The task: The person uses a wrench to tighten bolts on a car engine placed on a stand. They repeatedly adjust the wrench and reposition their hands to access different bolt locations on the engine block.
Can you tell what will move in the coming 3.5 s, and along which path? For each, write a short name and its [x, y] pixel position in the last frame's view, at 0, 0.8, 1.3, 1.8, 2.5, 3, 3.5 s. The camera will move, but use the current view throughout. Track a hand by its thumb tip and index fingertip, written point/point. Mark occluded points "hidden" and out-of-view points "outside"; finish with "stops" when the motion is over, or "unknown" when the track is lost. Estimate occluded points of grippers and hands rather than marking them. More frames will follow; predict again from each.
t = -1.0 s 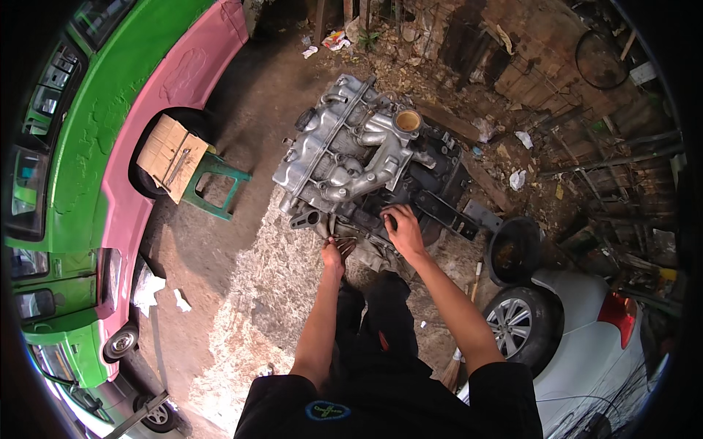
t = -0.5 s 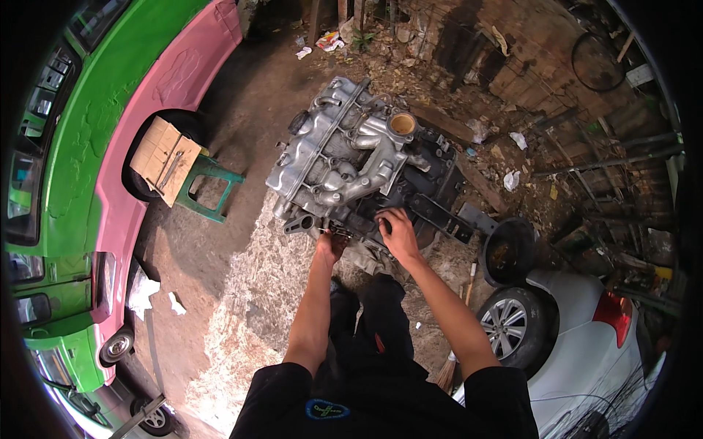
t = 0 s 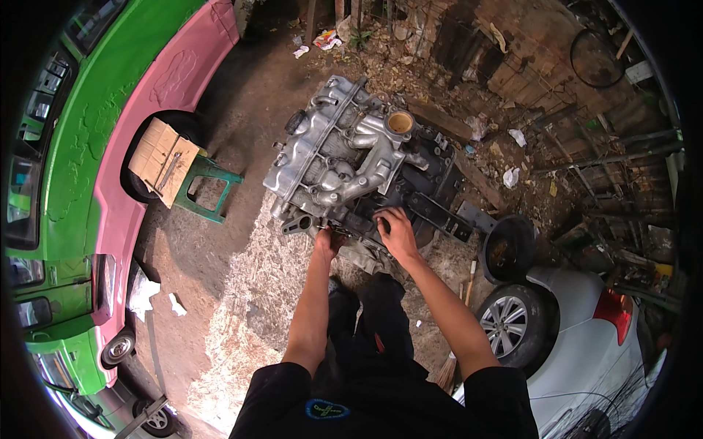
small metal wrench: [325, 227] [341, 248] [335, 244] [324, 232] [325, 226] [339, 243] [319, 240]
left hand: [326, 222]/[335, 222] [342, 242]/[344, 240] [340, 243]/[342, 241] [323, 230]/[330, 231] [327, 221]/[333, 222] [340, 239]/[343, 237] [316, 237]/[325, 235]

